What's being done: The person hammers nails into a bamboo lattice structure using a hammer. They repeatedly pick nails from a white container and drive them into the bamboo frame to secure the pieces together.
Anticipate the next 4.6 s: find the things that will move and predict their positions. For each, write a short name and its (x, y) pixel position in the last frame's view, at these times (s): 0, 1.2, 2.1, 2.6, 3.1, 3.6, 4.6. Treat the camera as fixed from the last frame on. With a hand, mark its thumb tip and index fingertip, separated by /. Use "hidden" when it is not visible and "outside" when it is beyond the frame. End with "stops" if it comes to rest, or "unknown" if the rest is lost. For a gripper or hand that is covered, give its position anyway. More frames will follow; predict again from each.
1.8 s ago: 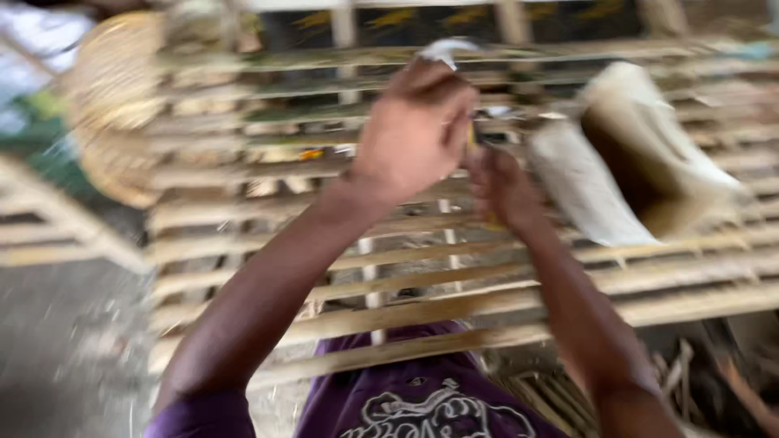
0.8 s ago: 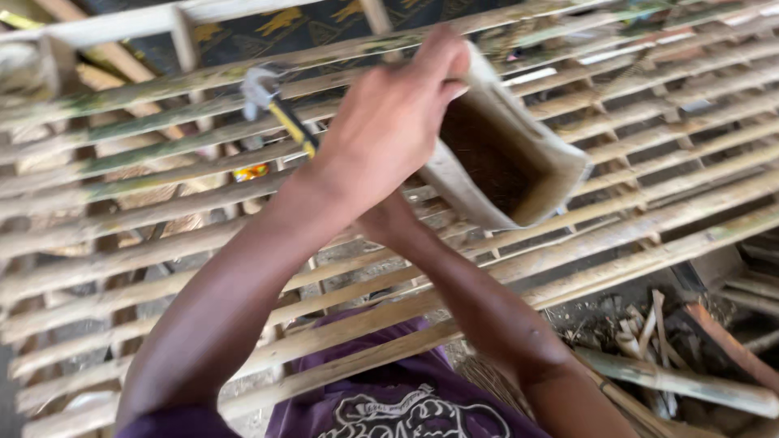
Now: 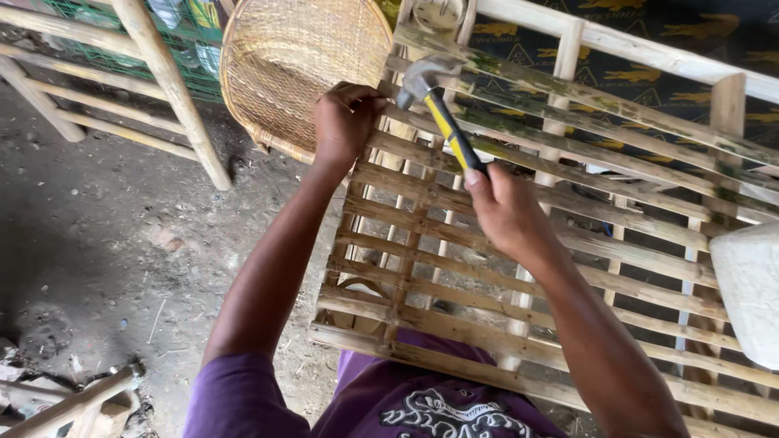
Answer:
claw hammer with yellow and black handle: (450, 129) (463, 131) (482, 51) (404, 91) (508, 103) (634, 173) (626, 167)
left hand: (374, 100)/(375, 95) (426, 161)/(402, 109) (424, 165)/(414, 108) (431, 174)/(414, 125) (443, 174)/(443, 143) outside outside
right hand: (466, 174)/(469, 190) (487, 175)/(493, 197) (474, 105)/(464, 132) (443, 123)/(456, 142) (525, 153)/(519, 177) (608, 261)/(626, 243) (641, 245)/(627, 241)

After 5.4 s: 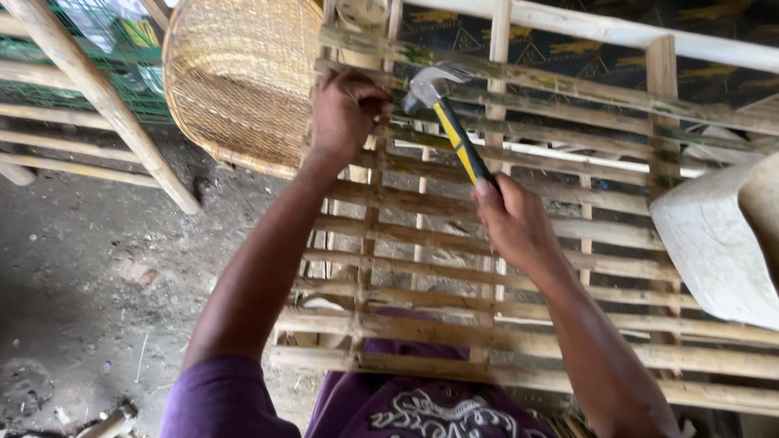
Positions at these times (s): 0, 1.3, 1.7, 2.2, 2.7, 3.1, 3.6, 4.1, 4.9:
claw hammer with yellow and black handle: (456, 137) (457, 160) (441, 169) (458, 112) (489, 83) (559, 88) (574, 159) (591, 148) (613, 162)
left hand: (388, 105)/(390, 103) (328, 108)/(325, 123) (319, 81)/(318, 111) (316, 81)/(314, 106) (333, 90)/(324, 121) (328, 94)/(321, 102) (398, 89)/(379, 65) (738, 269)/(745, 259) outside
right hand: (484, 189)/(480, 207) (497, 179)/(505, 159) (482, 160)/(497, 132) (490, 132)/(515, 126) (492, 153)/(485, 157) (489, 114)/(474, 137) (588, 196)/(578, 221) (591, 206)/(586, 220) (604, 200)/(597, 222)

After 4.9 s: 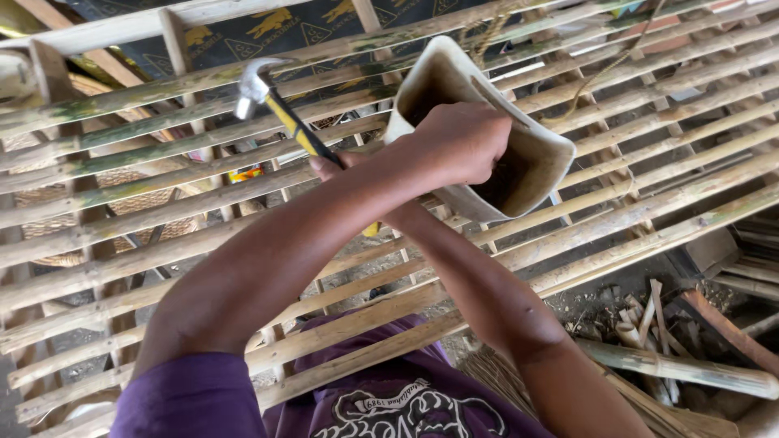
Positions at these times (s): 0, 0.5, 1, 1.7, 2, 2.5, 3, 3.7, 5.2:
claw hammer with yellow and black handle: (298, 130) (305, 143) (201, 172) (102, 162) (73, 158) (123, 167) (165, 167) (73, 139) (298, 135)
left hand: (481, 163)/(487, 165) (485, 117)/(475, 114) (54, 191)/(58, 188) (92, 170)/(87, 170) (56, 173)/(53, 170) (4, 205)/(44, 221) (15, 202)/(54, 215) (16, 195)/(56, 222) (489, 192)/(493, 191)
right hand: (312, 165)/(332, 182) (323, 169)/(341, 186) (241, 208)/(255, 218) (134, 206)/(165, 213) (111, 196)/(146, 204) (158, 188)/(182, 179) (201, 172)/(215, 145) (73, 197)/(104, 198) (304, 168)/(326, 195)

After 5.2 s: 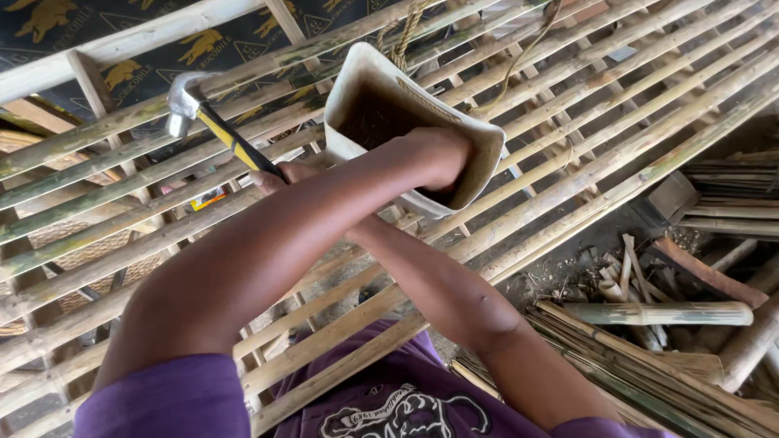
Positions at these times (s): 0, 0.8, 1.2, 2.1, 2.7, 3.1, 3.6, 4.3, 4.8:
claw hammer with yellow and black handle: (240, 147) (180, 182) (14, 219) (88, 222) (108, 227) (53, 192) outside (251, 142) (231, 150)
left hand: (442, 170)/(446, 169) (62, 196)/(62, 194) outside outside/(6, 265) outside/(0, 268) outside outside (78, 163)/(54, 147) (439, 165)/(444, 160)
right hand: (252, 179)/(282, 203) (219, 216)/(233, 225) (56, 235)/(98, 239) (127, 227)/(148, 211) (100, 202)/(111, 175) (109, 200)/(129, 186) (11, 203)/(52, 218) (282, 178)/(294, 187) (284, 186)/(296, 195)

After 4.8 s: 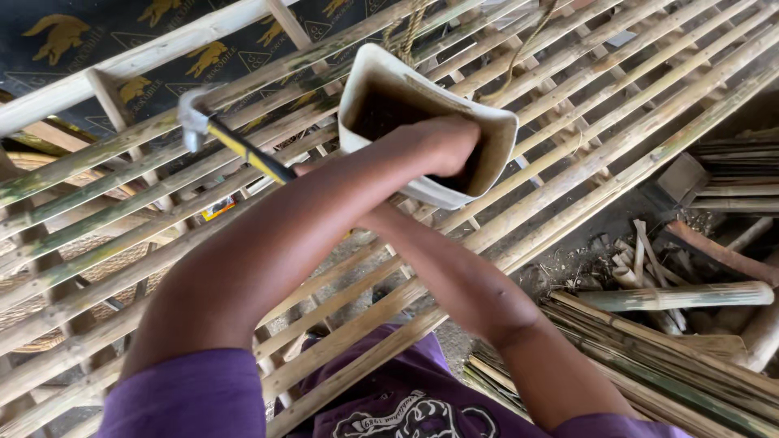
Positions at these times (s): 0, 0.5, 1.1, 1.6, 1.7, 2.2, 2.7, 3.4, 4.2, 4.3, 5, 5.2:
claw hammer with yellow and black handle: (247, 152) (243, 159) (211, 213) (88, 280) (84, 271) (46, 300) (21, 280) outside (320, 123) (298, 130) (283, 137) (302, 186)
left hand: (452, 158)/(457, 153) (410, 163)/(418, 160) (120, 228)/(121, 216) (21, 302)/(13, 298) (39, 292)/(29, 291) (54, 285)/(46, 284) (56, 298)/(43, 290) (76, 299)/(79, 294) (427, 137)/(426, 127) (420, 131)/(422, 124) (430, 109)/(422, 103) (319, 138)/(315, 131)
right hand: (299, 186)/(311, 194) (291, 211)/(294, 195) (249, 238)/(270, 243) (138, 290)/(174, 288) (141, 285)/(175, 289) (102, 315)/(141, 308) (81, 303)/(119, 310) (29, 318)/(78, 310) (349, 195)/(351, 185) (335, 206)/(335, 190) (321, 197)/(323, 179) (304, 205)/(306, 208)

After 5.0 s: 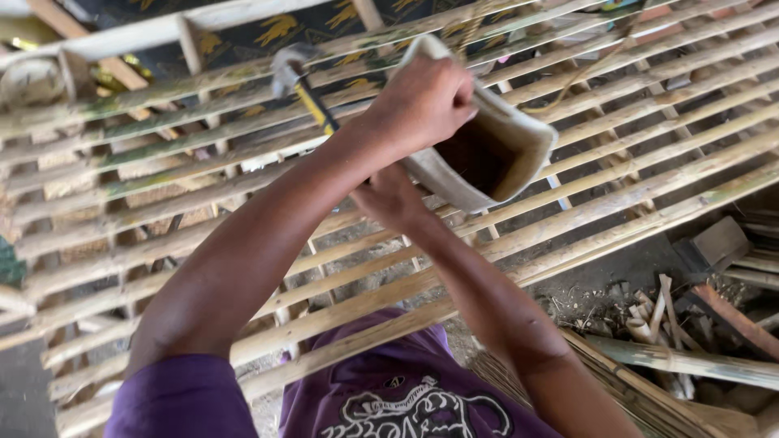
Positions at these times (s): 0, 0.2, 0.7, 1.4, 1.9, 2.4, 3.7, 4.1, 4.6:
claw hammer with yellow and black handle: (316, 109) (326, 162) (95, 191) (37, 198) (39, 203) outside (301, 116) (297, 128) (314, 135)
left hand: (470, 107)/(463, 99) (350, 116)/(347, 109) (26, 194)/(25, 193) (57, 184)/(53, 183) (54, 192)/(44, 188) (71, 207)/(94, 213) (489, 152)/(492, 148) (494, 153)/(498, 152) (506, 90)/(510, 88)
right hand: (343, 177)/(348, 159) (324, 182)/(325, 185) (145, 210)/(175, 213) (74, 223)/(118, 224) (80, 222)/(117, 221) (47, 220)/(81, 223) (345, 180)/(355, 183) (328, 178)/(336, 173) (337, 188)/(343, 172)

